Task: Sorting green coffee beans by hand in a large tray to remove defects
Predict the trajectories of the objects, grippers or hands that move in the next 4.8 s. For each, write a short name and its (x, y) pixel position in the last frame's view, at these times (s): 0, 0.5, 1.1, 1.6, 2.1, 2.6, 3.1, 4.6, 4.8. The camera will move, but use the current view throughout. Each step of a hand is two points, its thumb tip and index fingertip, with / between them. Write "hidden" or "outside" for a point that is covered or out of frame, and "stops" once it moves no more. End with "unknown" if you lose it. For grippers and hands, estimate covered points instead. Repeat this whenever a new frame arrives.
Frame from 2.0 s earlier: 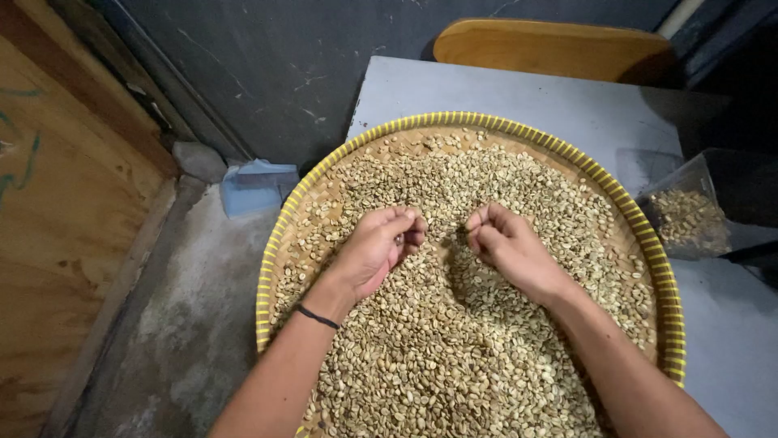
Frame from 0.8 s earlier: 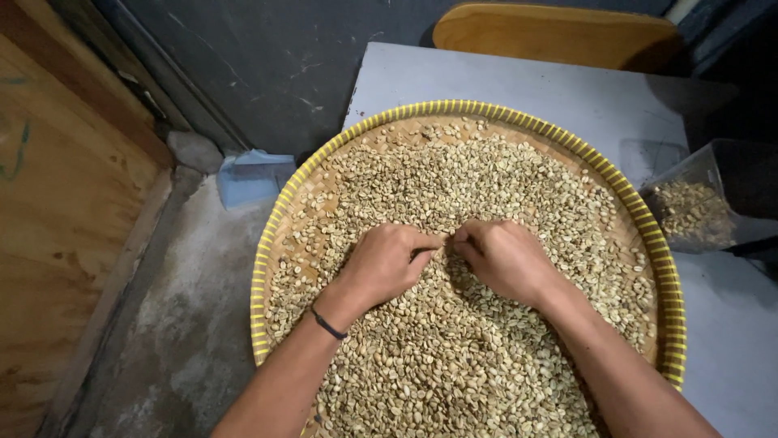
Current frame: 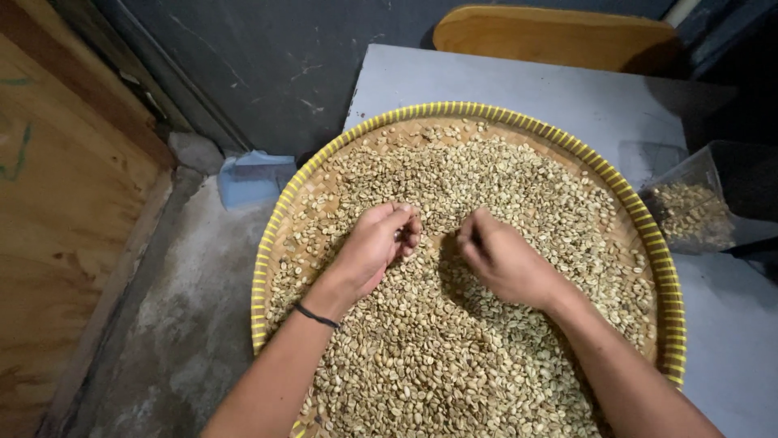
left hand: (407, 209)/(418, 215) (417, 270)/(428, 274) (420, 283)/(428, 284) (420, 232)/(420, 244) (412, 226)/(422, 221) (421, 237)/(419, 241) (389, 201)/(392, 209) (407, 216)/(414, 227) (419, 230)/(431, 226)
right hand: (465, 256)/(468, 248) (450, 264)/(439, 260) (460, 261)/(469, 259) (456, 258)/(446, 255) (483, 233)/(467, 230) (446, 244)/(435, 227) (438, 245)/(431, 239) (447, 249)/(445, 248) (480, 237)/(471, 246)

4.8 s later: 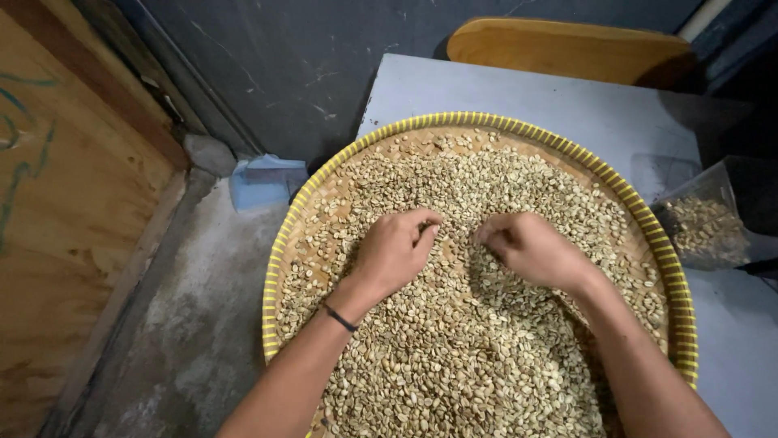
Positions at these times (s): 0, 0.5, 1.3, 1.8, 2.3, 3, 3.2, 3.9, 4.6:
left hand: (429, 235)/(440, 231) (424, 251)/(430, 235) (428, 251)/(437, 236) (432, 250)/(440, 238) (445, 252)/(453, 247) (426, 212)/(436, 221) (428, 216)/(442, 218) (452, 255)/(452, 257) (452, 272)/(458, 274)
right hand: (489, 243)/(480, 252) (474, 241)/(459, 227) (485, 235)/(474, 221) (478, 245)/(476, 240) (514, 220)/(511, 214) (490, 233)/(481, 224) (483, 247)/(481, 240) (487, 250)/(473, 246) (510, 237)/(506, 233)

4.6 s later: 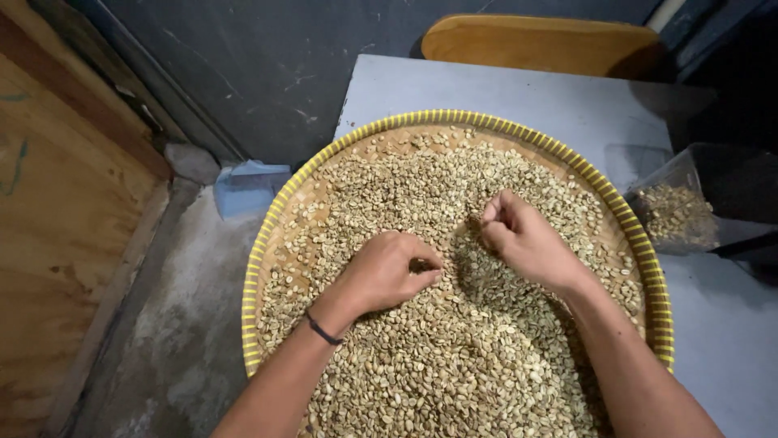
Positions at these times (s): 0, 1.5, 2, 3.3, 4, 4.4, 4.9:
left hand: (433, 273)/(440, 274) (415, 227)/(422, 232) (434, 279)/(447, 274) (422, 232)/(425, 243) (418, 267)/(421, 272) (407, 223)/(418, 227) (403, 233)/(404, 236)
right hand: (490, 235)/(486, 232) (465, 280)/(459, 279) (484, 262)/(474, 262) (467, 271)/(458, 273) (468, 263)/(466, 267) (520, 215)/(502, 216) (433, 293)/(428, 277)

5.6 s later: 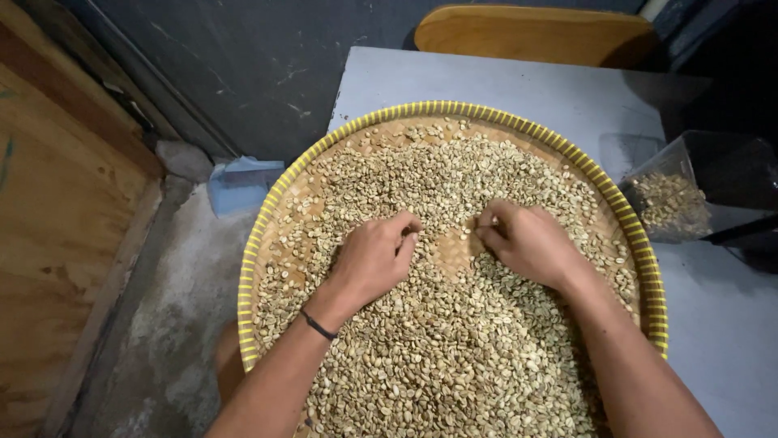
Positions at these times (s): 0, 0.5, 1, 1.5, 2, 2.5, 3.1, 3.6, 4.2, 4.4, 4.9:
handful of defective coffee beans: hidden hidden hidden hidden hidden hidden (416, 248) (422, 246) (431, 245) (463, 249) (588, 218)
left hand: (410, 247)/(419, 241) (411, 263)/(424, 263) (413, 260)/(422, 261) (417, 228)/(416, 240) (403, 216)/(413, 212) (429, 248)/(427, 249) (422, 228)/(429, 231) (421, 230)/(421, 215) (410, 203)/(441, 213) (451, 228)/(465, 192) (472, 229)/(465, 196)
right hand: (479, 244)/(477, 240) (444, 253)/(434, 253) (488, 233)/(479, 229) (486, 267)/(481, 272) (479, 267)/(474, 270) (483, 273)/(479, 277) (491, 228)/(480, 220) (478, 221)/(473, 211) (464, 202)/(430, 232) (475, 193)/(427, 214) (498, 223)/(538, 250)

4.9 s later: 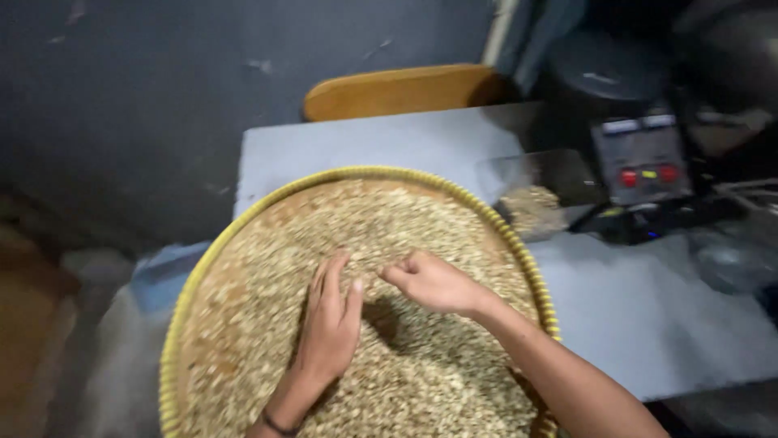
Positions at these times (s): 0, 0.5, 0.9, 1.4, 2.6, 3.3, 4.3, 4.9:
pile of green coffee beans: (359, 328) (359, 328) (357, 320) (359, 341) (358, 351) (363, 353) (360, 338) (365, 335)
handful of defective coffee beans: (445, 247) (529, 197) hidden hidden hidden hidden hidden hidden
left hand: (357, 283)/(349, 254) (416, 327)/(395, 276) (411, 325)/(398, 279) (363, 320)/(341, 274) (336, 344)/(346, 332) outside (312, 275)/(301, 295) (294, 309)/(312, 292)
right hand: (381, 271)/(414, 286) (534, 135)/(544, 163) (548, 189)/(523, 174) (353, 314)/(380, 256) (423, 366)/(408, 364) outside (374, 267)/(365, 267) (383, 285)/(367, 279)

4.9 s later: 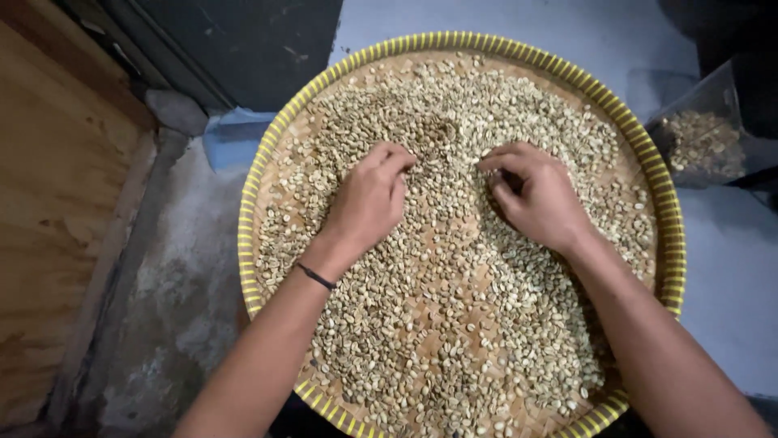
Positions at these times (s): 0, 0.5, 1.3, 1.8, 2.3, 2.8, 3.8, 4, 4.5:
left hand: (396, 180)/(418, 168) (404, 190)/(423, 175) (421, 227)/(429, 217) (418, 217)/(414, 221) (393, 183)/(412, 188) (413, 224)/(423, 223) (401, 183)/(410, 185) (405, 224)/(411, 224) (397, 215)/(404, 214)
right hand: (497, 186)/(480, 173) (496, 191)/(482, 175) (479, 257)/(477, 249) (494, 224)/(476, 236) (452, 266)/(445, 263) (483, 237)/(480, 233) (448, 239)/(454, 230) (477, 207)/(476, 204) (438, 229)/(429, 224)

